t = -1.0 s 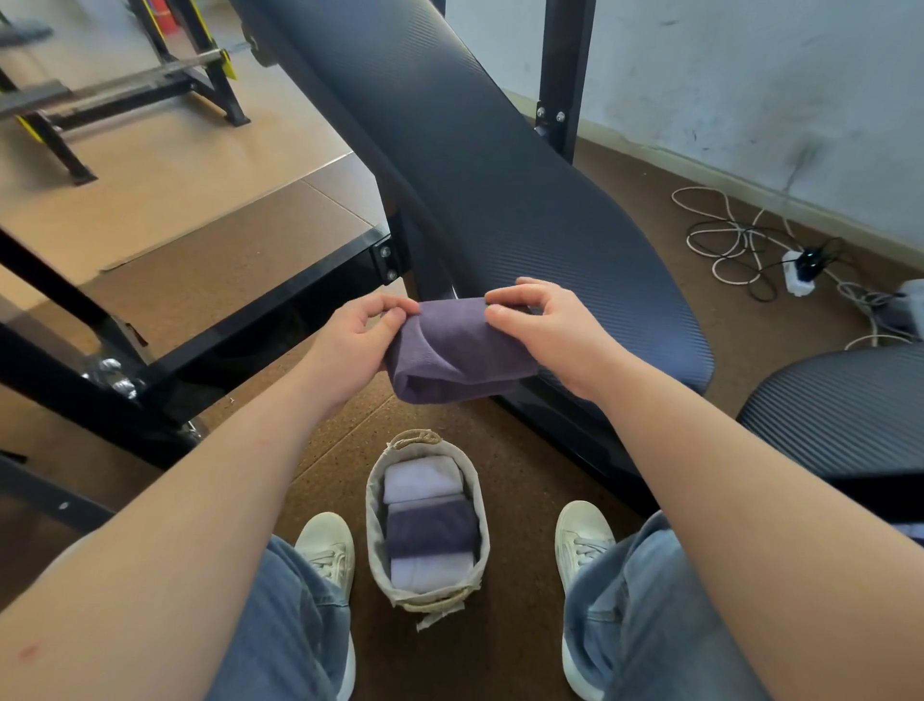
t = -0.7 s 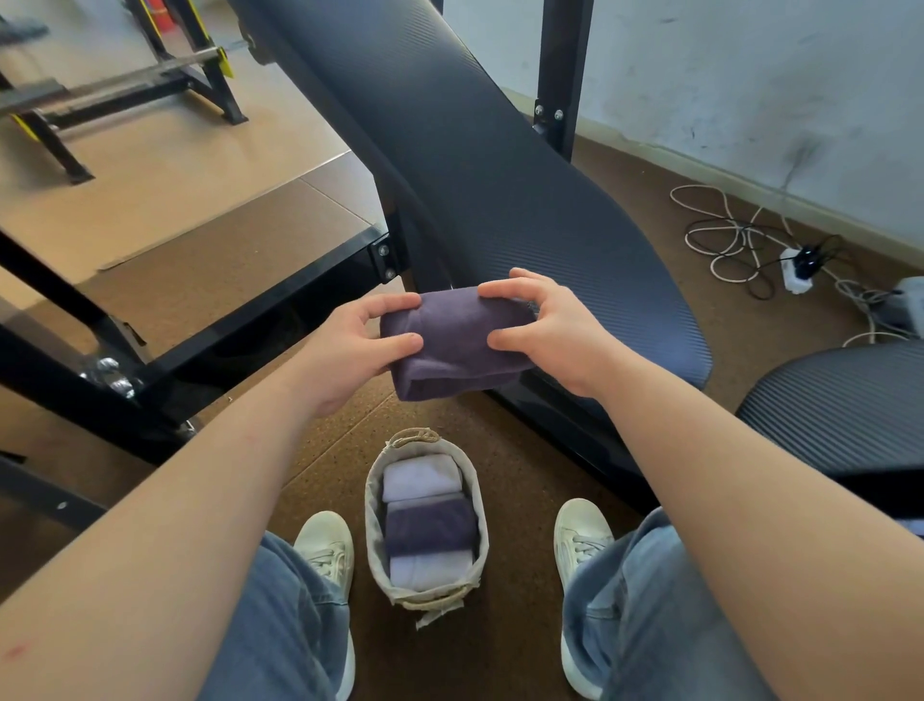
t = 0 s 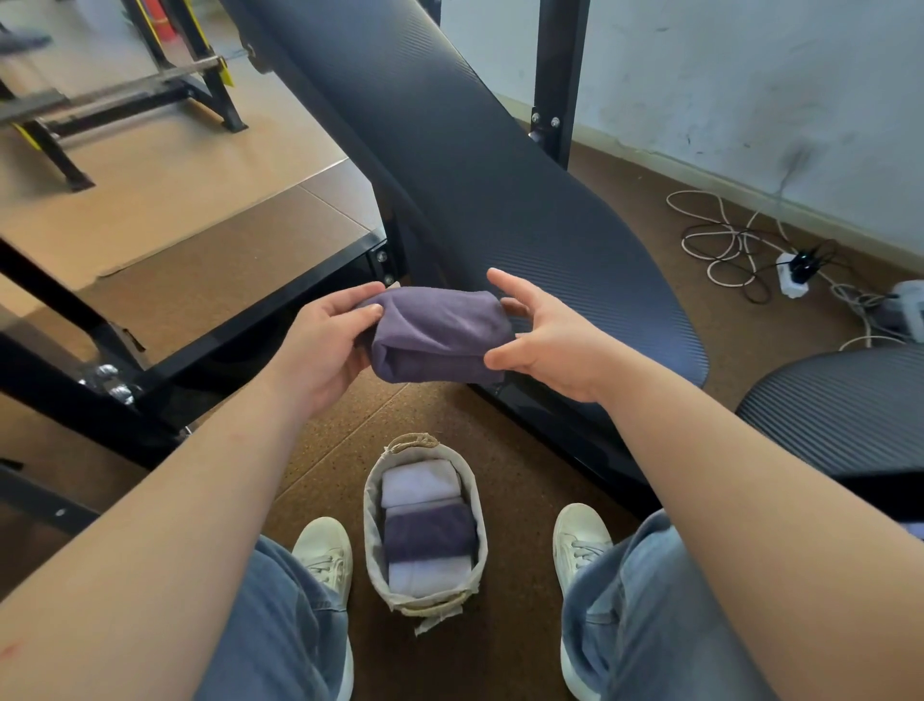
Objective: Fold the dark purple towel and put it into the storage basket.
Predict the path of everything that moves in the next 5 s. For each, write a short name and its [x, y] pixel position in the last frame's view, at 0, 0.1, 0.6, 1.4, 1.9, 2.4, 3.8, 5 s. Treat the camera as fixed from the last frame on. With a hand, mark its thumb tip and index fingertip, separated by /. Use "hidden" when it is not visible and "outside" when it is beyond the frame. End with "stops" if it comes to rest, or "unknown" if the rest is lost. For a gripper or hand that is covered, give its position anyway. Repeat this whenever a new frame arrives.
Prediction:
dark purple towel: [439, 335] [437, 334] [446, 332] [433, 330] [430, 330] [434, 332] [449, 311] [439, 344]
left hand: [376, 306]/[388, 285] [371, 305]/[384, 285] [387, 320]/[404, 301] [394, 339]/[390, 281] [401, 347]/[386, 280] [393, 304]/[404, 288] [384, 331]/[399, 277] [397, 364]/[406, 322]
right hand: [484, 368]/[483, 268] [494, 369]/[476, 273] [499, 335]/[485, 313] [495, 330]/[486, 318] [477, 335]/[478, 338] [493, 333]/[489, 328] [515, 288]/[503, 274] [485, 353]/[470, 325]

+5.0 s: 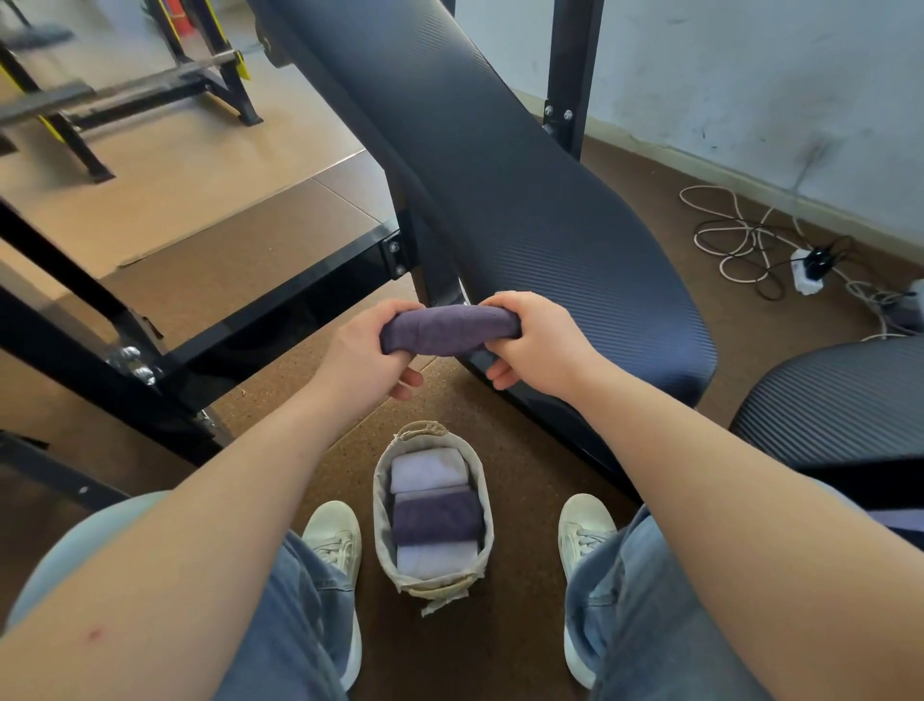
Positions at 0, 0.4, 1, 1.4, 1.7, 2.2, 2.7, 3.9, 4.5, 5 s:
dark purple towel: [450, 328] [424, 352] [420, 420] [425, 453] [421, 462] [425, 459] [428, 461] [428, 480] stops
left hand: [409, 347]/[419, 306] [395, 381]/[397, 322] [387, 440]/[395, 392] [385, 472]/[394, 436] [389, 478]/[397, 457] [402, 456]/[402, 451] [411, 475]/[409, 456] [394, 505]/[398, 490] [391, 514]/[393, 505] [436, 525]/[419, 477]
right hand: [495, 337]/[481, 310] [467, 361]/[458, 335] [452, 435]/[443, 388] [444, 435]/[455, 413] [448, 464]/[445, 438] [454, 464]/[440, 433] [452, 470]/[437, 450] [462, 496]/[448, 479] [461, 497]/[448, 486] [432, 524]/[435, 476]

